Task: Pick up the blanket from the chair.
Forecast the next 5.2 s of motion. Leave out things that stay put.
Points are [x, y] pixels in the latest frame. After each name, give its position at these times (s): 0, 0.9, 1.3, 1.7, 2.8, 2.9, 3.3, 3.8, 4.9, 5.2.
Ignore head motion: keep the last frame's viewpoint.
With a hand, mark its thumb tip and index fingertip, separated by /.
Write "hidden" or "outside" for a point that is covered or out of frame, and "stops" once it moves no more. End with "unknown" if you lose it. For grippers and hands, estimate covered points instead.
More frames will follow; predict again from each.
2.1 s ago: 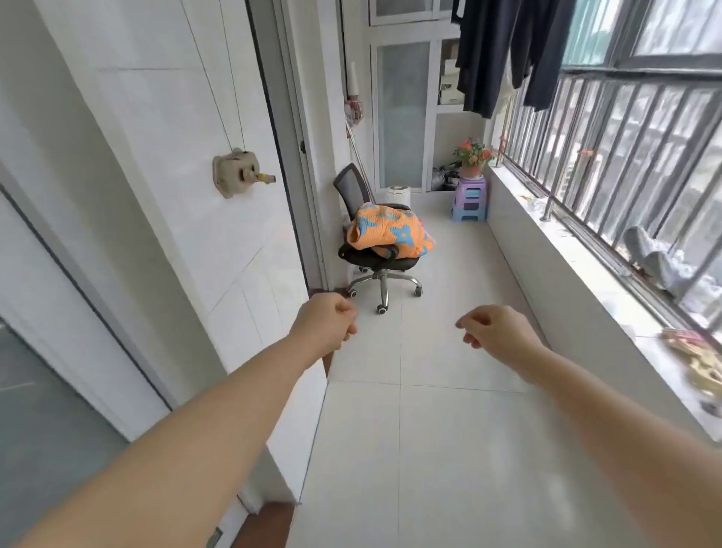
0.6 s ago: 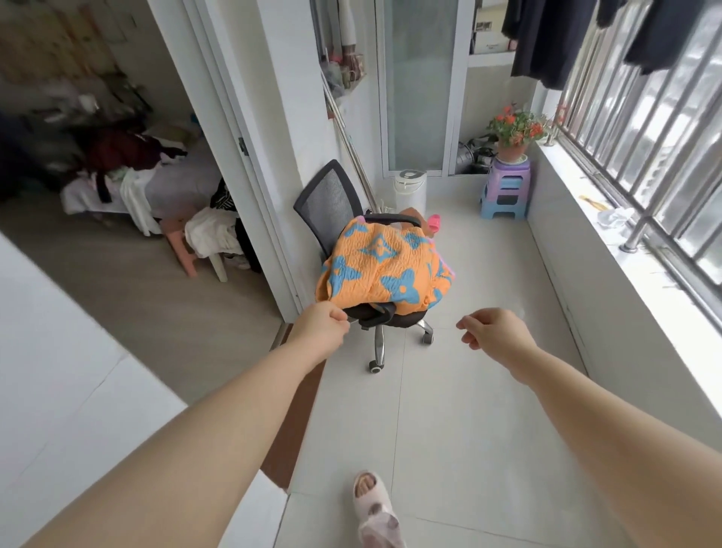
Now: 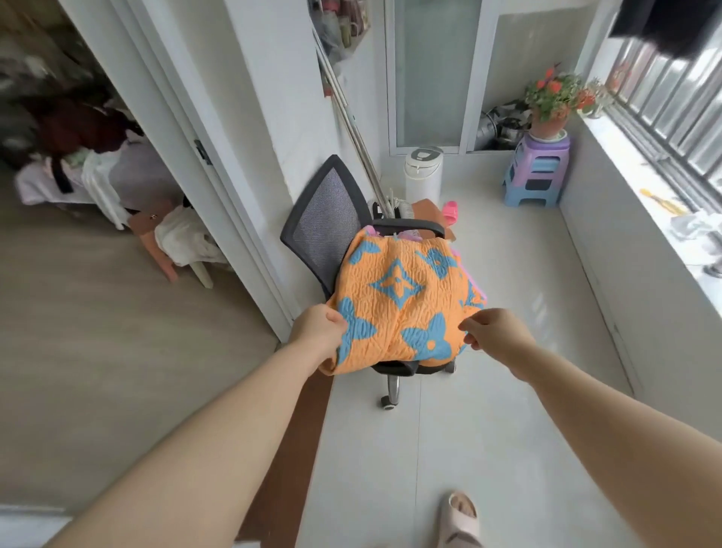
orange blanket with blue flower pattern: [400, 301] [395, 298] [397, 313] [399, 309] [401, 295] [398, 299] [401, 296] [400, 296] [406, 287] [411, 290]
left hand: [342, 318]/[346, 322] [366, 246]/[356, 246] [361, 258]/[353, 253] [376, 253]/[373, 251] [408, 250]/[389, 262] [409, 260]/[389, 265] [396, 263]/[387, 258] [398, 238]/[387, 255] [413, 220]/[398, 218] [419, 227]/[409, 228]
right hand: [467, 326]/[459, 336] [445, 252]/[447, 251] [443, 267]/[455, 263] [442, 268]/[445, 263] [423, 275]/[409, 270] [423, 278]/[409, 272] [429, 253]/[434, 265] [428, 239]/[430, 235] [450, 227]/[455, 223] [455, 241]/[462, 232]

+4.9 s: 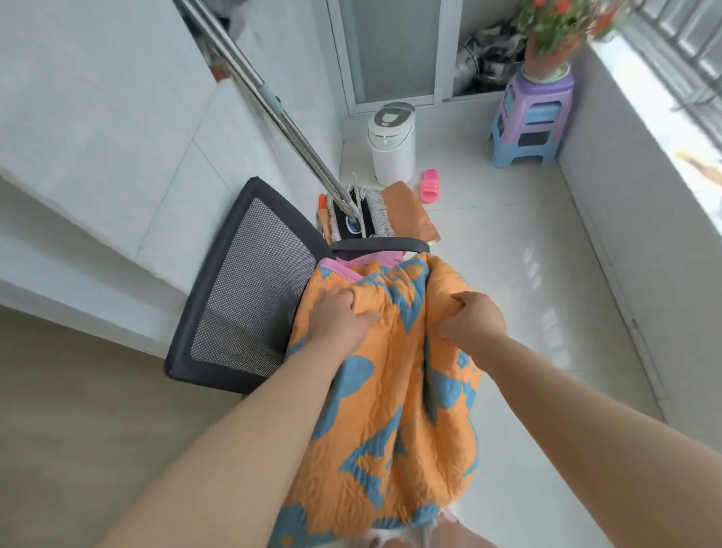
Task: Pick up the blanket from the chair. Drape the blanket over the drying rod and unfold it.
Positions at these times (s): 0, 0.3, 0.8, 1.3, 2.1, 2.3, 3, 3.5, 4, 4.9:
orange blanket with blue flower pattern: [384, 390] [391, 424] outside hidden hidden hidden hidden hidden hidden hidden
left hand: [380, 312]/[358, 298] [391, 348]/[375, 338] [626, 474]/[588, 412] unknown
right hand: [442, 329]/[449, 308] [454, 380]/[464, 346] outside unknown

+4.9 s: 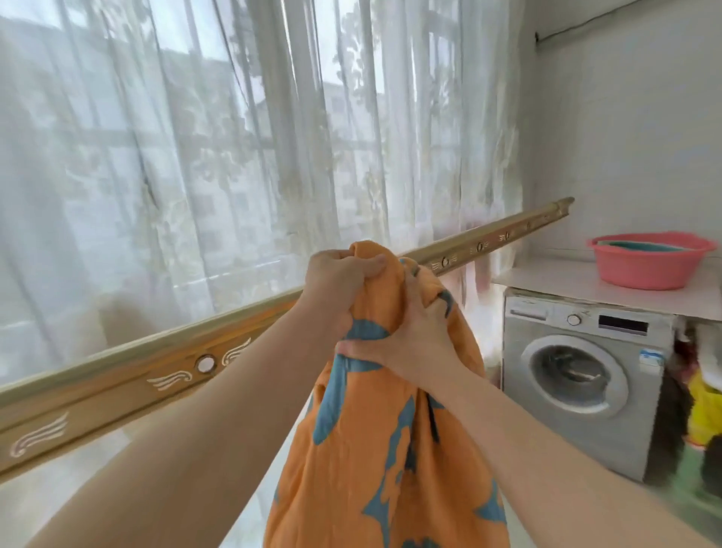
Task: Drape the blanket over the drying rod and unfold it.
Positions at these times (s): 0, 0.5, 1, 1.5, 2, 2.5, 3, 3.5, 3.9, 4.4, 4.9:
orange blanket with blue flower pattern: [389, 418] [420, 359] [379, 272] [321, 310] [379, 291] [378, 298] [380, 307] [373, 312] [386, 316] [404, 316] [406, 300]
left hand: [390, 263]/[380, 266] [299, 268]/[287, 273] [272, 286]/[270, 301] [257, 271]/[256, 281] [329, 255]/[313, 246] [316, 259]/[316, 273] [364, 224]/[355, 223] [342, 238]/[333, 241] [360, 246]/[330, 230] [404, 317]/[380, 309] [336, 191]/[315, 167]
right hand: [340, 345]/[407, 259] [384, 272]/[407, 216] [330, 127]/[344, 77] [283, 210]/[282, 197] [360, 197]/[348, 177] [397, 230]/[386, 234] [370, 227]/[357, 247] [405, 280]/[379, 233] [387, 268]/[367, 231] [400, 268]/[377, 232] [428, 263]/[399, 231]

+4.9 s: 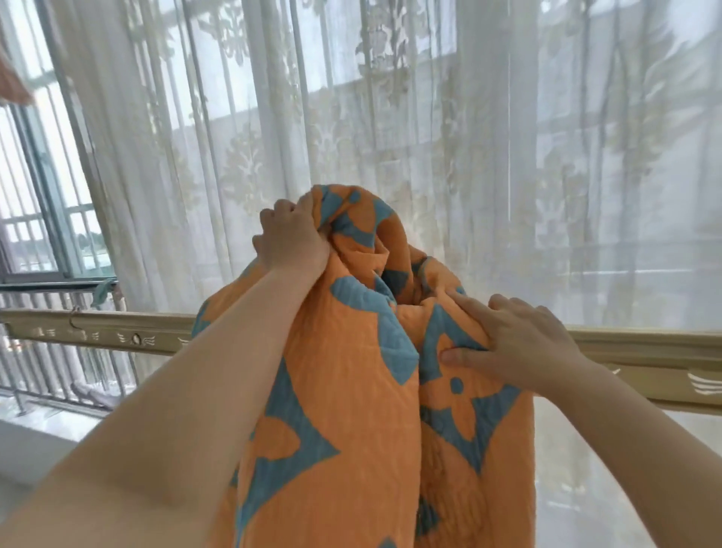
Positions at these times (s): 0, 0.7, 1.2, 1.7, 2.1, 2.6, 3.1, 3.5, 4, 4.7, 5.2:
orange blanket with blue flower pattern: [372, 384] [429, 405] [410, 419] [398, 436] [416, 434] [418, 434] [412, 434] [392, 421] [373, 412] [340, 405] [344, 412]
left hand: [320, 226]/[310, 199] [384, 301]/[342, 270] [398, 432]/[300, 384] [287, 316]/[273, 266] [315, 303]/[325, 301] [326, 309]/[297, 286] [391, 413]/[303, 359] [269, 285]/[263, 246] [297, 341]/[330, 309] [315, 342]/[302, 329] [315, 319]/[328, 311]
right hand: [440, 350]/[446, 284] [423, 319]/[427, 276] [384, 320]/[395, 279] [414, 300]/[433, 250] [422, 323]/[438, 270] [367, 321]/[381, 273] [369, 299]/[368, 270] [385, 306]/[400, 270] [376, 332]/[403, 304] [375, 301]/[391, 317] [327, 374]/[349, 383]

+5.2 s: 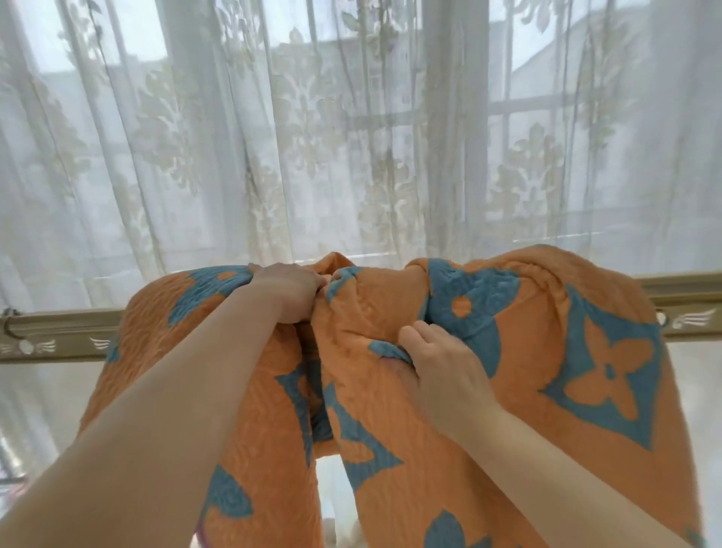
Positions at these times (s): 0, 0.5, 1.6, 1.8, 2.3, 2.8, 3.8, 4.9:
orange blanket with blue flower pattern: [395, 395] [391, 383] [407, 382] [364, 384] [338, 384] [346, 381] [365, 385] [279, 406]
left hand: [328, 301]/[335, 290] [319, 282]/[326, 270] [510, 299]/[510, 292] [418, 238]/[419, 245] [300, 278]/[282, 283] [266, 271]/[255, 280] [289, 266]/[282, 278] [136, 294]/[153, 289]
right hand: [384, 356]/[406, 362] [492, 269]/[525, 245] [518, 245]/[533, 271] [506, 253]/[528, 278] [386, 242]/[387, 235] [358, 272]/[387, 271] [388, 269]/[400, 242] [280, 317]/[322, 281]

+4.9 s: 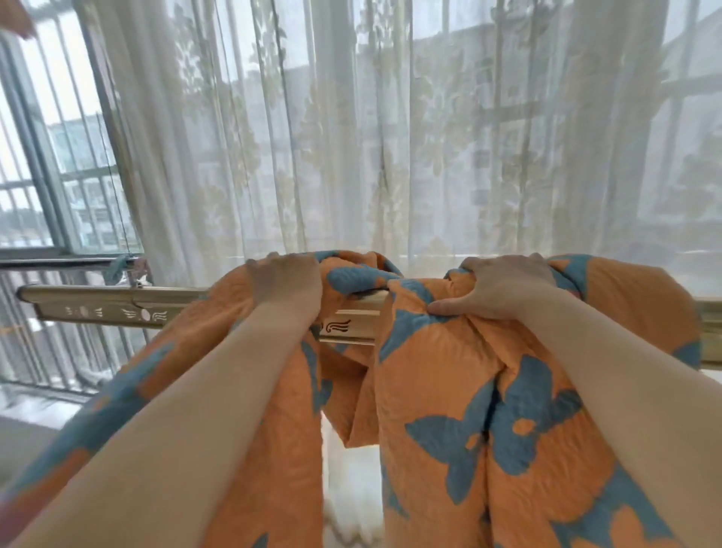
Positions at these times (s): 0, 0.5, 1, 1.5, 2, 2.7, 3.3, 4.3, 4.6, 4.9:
orange blanket with blue flower pattern: [412, 390] [455, 374] [447, 386] [461, 401] [538, 451] [687, 533] [704, 537] outside outside [601, 538]
left hand: [300, 271]/[308, 268] [327, 257]/[343, 244] [480, 290]/[474, 278] [454, 311]/[443, 279] [292, 374]/[257, 388] [561, 313]/[518, 309] [539, 308]/[510, 311] [498, 312]/[490, 311] [470, 312]/[467, 319] [459, 305]/[453, 323]
right hand: [424, 305]/[456, 276] [466, 318]/[491, 274] [500, 282]/[514, 258] [516, 319]/[538, 286] [618, 335]/[628, 297] [668, 316]/[631, 281] outside [550, 351]/[569, 312] [647, 300]/[711, 272] outside

